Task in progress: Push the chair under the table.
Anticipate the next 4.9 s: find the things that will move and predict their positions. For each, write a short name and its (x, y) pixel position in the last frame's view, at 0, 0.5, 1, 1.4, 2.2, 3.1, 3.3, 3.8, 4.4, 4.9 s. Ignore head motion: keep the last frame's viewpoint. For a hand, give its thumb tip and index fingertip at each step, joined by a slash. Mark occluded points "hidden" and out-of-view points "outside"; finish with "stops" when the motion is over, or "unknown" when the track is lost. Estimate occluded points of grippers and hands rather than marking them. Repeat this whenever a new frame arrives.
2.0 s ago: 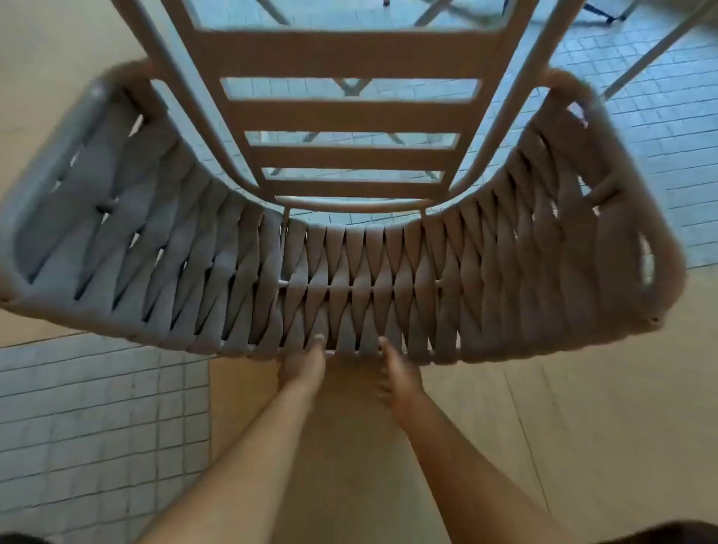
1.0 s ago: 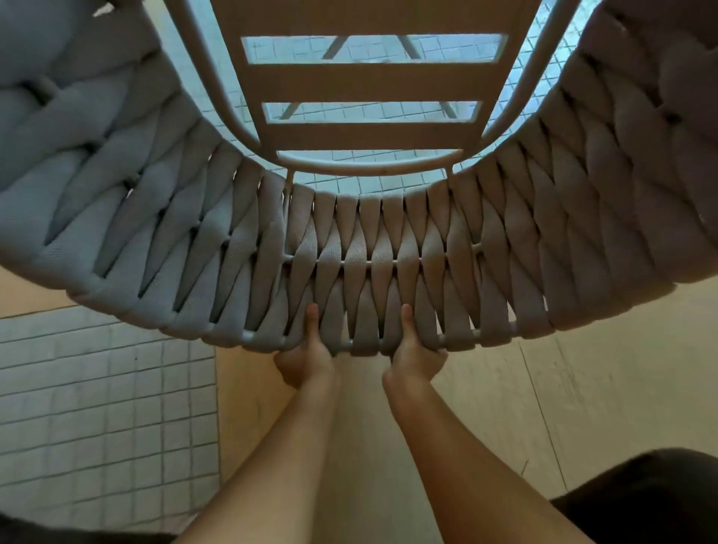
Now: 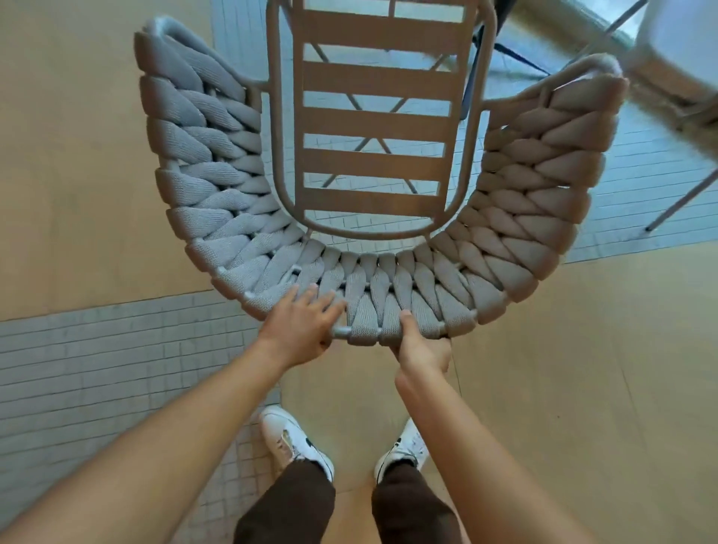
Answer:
woven gray chair with slatted seat: (370, 196) (374, 168) (389, 164) (401, 134) (424, 79) (453, 34) (461, 25) (461, 24) (455, 25) (462, 16)
left hand: (329, 335)/(340, 299) (312, 270)/(333, 252) (279, 199)/(305, 189) (310, 167)/(327, 153) (349, 63)/(366, 62) outside outside outside outside outside
right hand: (404, 312)/(424, 325) (353, 276)/(384, 233) (312, 211)/(352, 216) (341, 177)/(369, 177) (378, 77)/(405, 82) outside/(436, 1) outside outside outside/(441, 0) outside

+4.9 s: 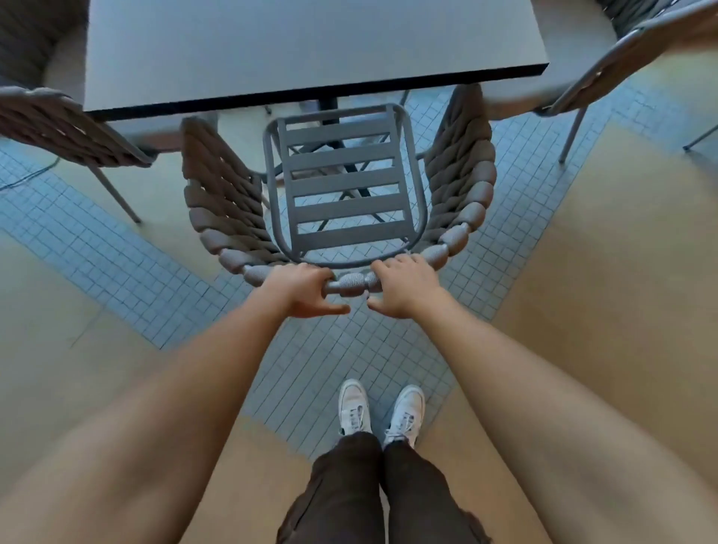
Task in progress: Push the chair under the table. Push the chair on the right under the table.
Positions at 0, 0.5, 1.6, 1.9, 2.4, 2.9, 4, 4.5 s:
woven gray chair with slatted seat: (348, 206) (437, 165) stops
woven gray chair with cushioned seat: (583, 45) (583, 45) (583, 45) (583, 45) (583, 45) (583, 45) (583, 45) outside
left hand: (351, 308)/(330, 286) (434, 284)/(412, 233) outside outside outside outside outside (713, 23)/(681, 29)
right hand: (367, 298)/(376, 270) (441, 282)/(471, 243) outside outside outside outside outside outside

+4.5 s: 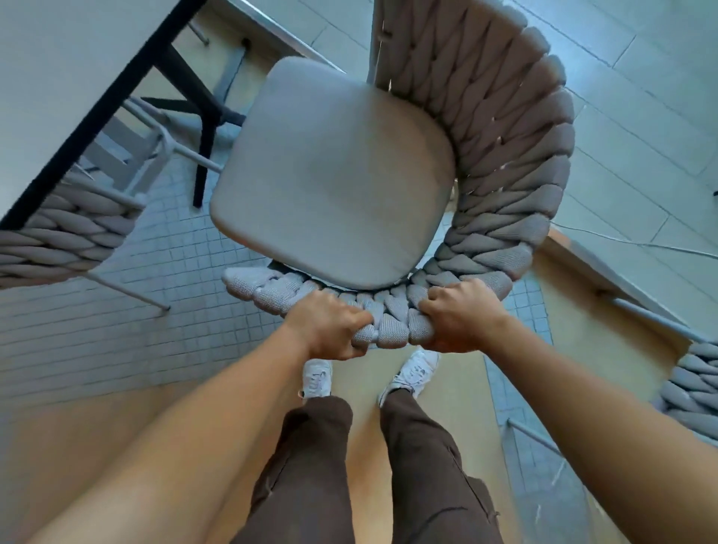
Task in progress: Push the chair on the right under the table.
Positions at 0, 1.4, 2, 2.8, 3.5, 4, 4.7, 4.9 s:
woven gray chair with cushioned seat: (381, 185) (372, 155) (367, 164) (328, 159) (345, 161) (347, 158) (316, 167) (323, 165)
left hand: (367, 343)/(368, 317) (397, 309)/(377, 283) (451, 283)/(433, 264) (368, 280)/(365, 253) (429, 257)/(410, 232) (428, 250)/(408, 220) (380, 262)/(363, 232) (387, 263)/(372, 232)
right hand: (417, 340)/(430, 312) (409, 302)/(407, 276) (491, 252)/(475, 221) (411, 257)/(414, 226) (475, 214)/(462, 191) (473, 207)/(464, 183) (423, 224)/(422, 201) (434, 222)/(430, 197)

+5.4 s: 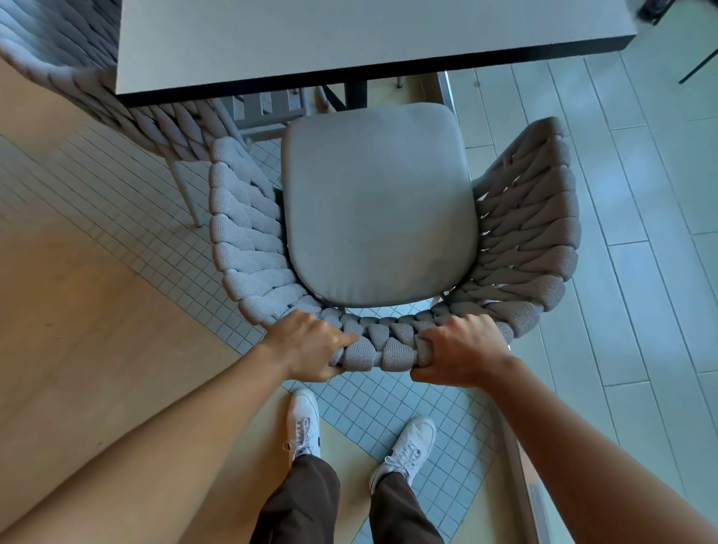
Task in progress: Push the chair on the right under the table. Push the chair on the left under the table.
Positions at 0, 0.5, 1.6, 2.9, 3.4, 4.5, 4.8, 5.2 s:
woven gray chair with cushioned seat: (386, 241) (386, 239) (282, 239) (282, 239) (282, 239) hidden hidden hidden
left hand: (348, 362)/(364, 324) (379, 372)/(362, 330) (15, 371)/(20, 309) outside outside outside outside outside
right hand: (414, 371)/(429, 344) (416, 377)/(426, 337) (39, 368)/(80, 265) outside outside outside outside outside

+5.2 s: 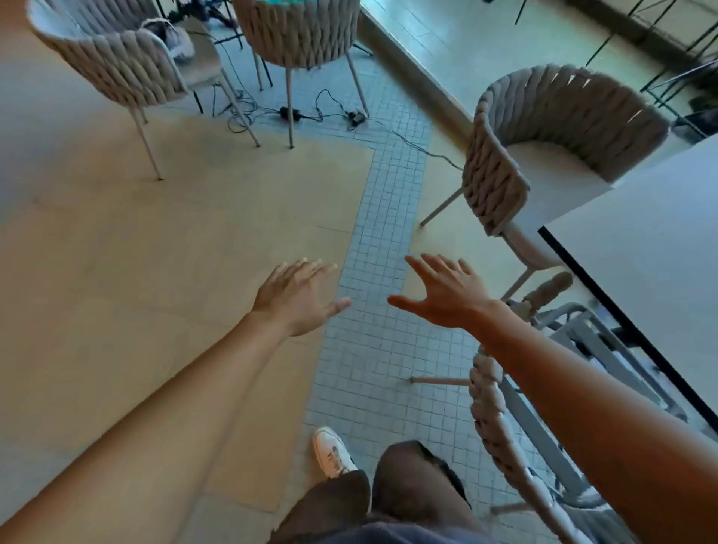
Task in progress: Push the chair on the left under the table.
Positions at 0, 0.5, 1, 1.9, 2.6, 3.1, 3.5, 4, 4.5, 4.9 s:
woven gray chair with cushioned seat: (550, 168) (550, 168) (550, 168) (550, 168) (550, 168) (547, 129) (544, 134) (550, 128) (561, 130) (561, 126)
left hand: (348, 298)/(332, 261) (368, 212)/(360, 186) (409, 137)/(408, 120) (442, 88)/(458, 83) (481, 102)/(504, 105) (495, 96)/(496, 102) (483, 106)/(486, 112) (492, 93)/(498, 111) (500, 103)/(509, 117) (499, 102)/(506, 115)
right hand: (391, 296)/(409, 252) (391, 212)/(413, 187) (442, 146)/(461, 136) (464, 121)/(496, 119) (472, 110)/(500, 119) (478, 103)/(484, 115) (474, 110)/(482, 122) (471, 108)/(482, 117) (496, 105)/(505, 123) (493, 105)/(498, 125)

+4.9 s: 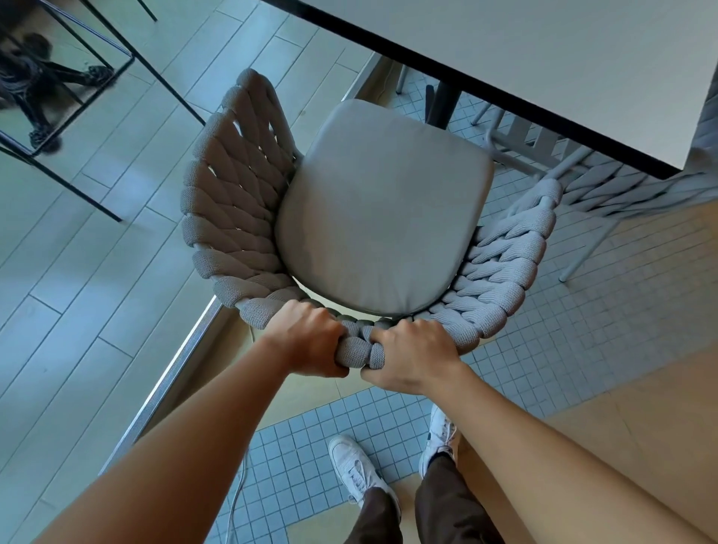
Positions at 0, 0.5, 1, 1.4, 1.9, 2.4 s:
woven gray chair with cushioned seat: (365, 227) (363, 219) (373, 223) (368, 220) (365, 212) (374, 214)
left hand: (347, 362)/(339, 336) (345, 345)/(338, 322) (349, 317)/(320, 261) (289, 285)/(247, 294) (292, 276)/(255, 280) (303, 307)/(295, 308)
right hand: (362, 369)/(376, 339) (355, 353)/(371, 326) (375, 324)/(385, 301) (426, 307)/(444, 327) (420, 300)/(431, 301) (408, 335)/(417, 348)

